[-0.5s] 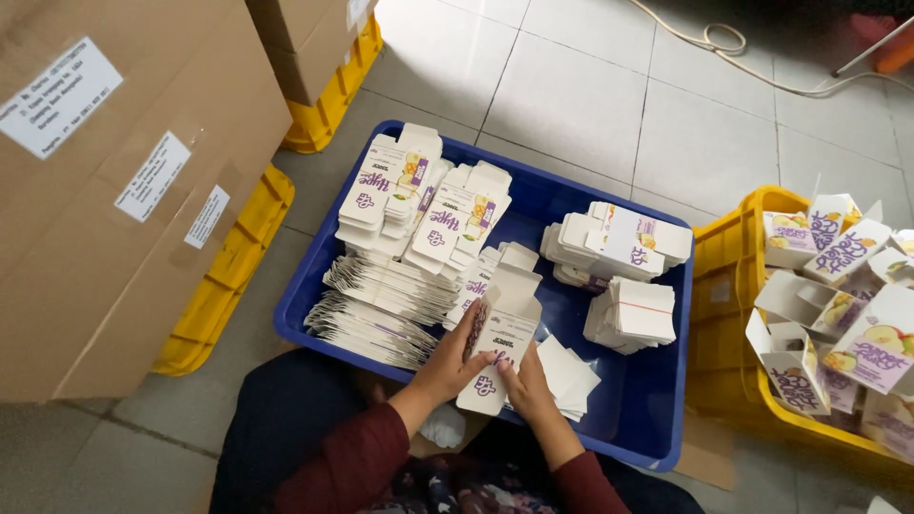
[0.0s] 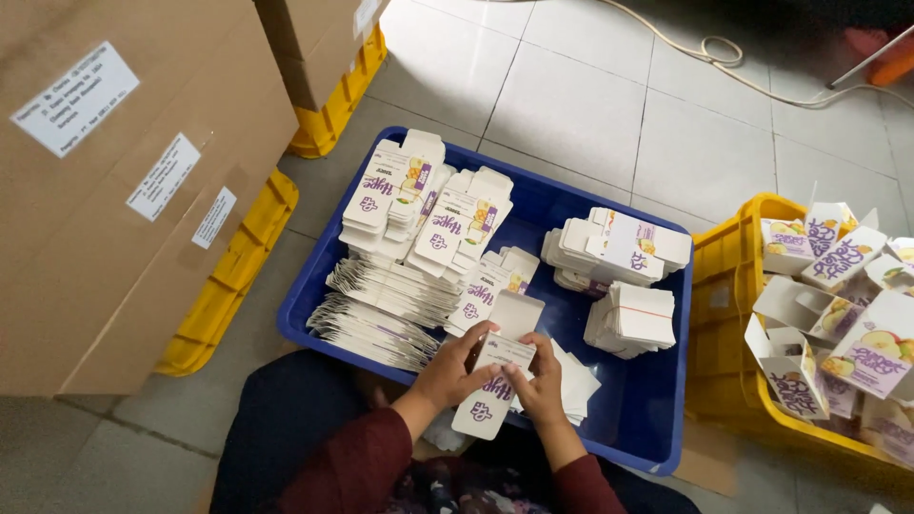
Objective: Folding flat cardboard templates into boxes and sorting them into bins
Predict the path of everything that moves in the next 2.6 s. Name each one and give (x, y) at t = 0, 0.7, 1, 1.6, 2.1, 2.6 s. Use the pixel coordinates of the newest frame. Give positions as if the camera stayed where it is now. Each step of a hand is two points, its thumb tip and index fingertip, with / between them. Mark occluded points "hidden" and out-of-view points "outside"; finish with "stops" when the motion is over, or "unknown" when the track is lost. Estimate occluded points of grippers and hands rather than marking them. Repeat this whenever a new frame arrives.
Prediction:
white and purple cardboard box template: (496, 371) (486, 387) (488, 386) (488, 390) stops
left hand: (496, 374)/(497, 329) (489, 356)/(496, 323) (490, 353)/(489, 321) (501, 367)/(490, 323) (496, 364)/(498, 326) (492, 363)/(497, 331)
right hand: (510, 370)/(521, 346) (528, 319)/(517, 313) (520, 335)/(516, 322) (508, 335)/(510, 331) (520, 340)/(519, 342) (510, 351)/(510, 344)

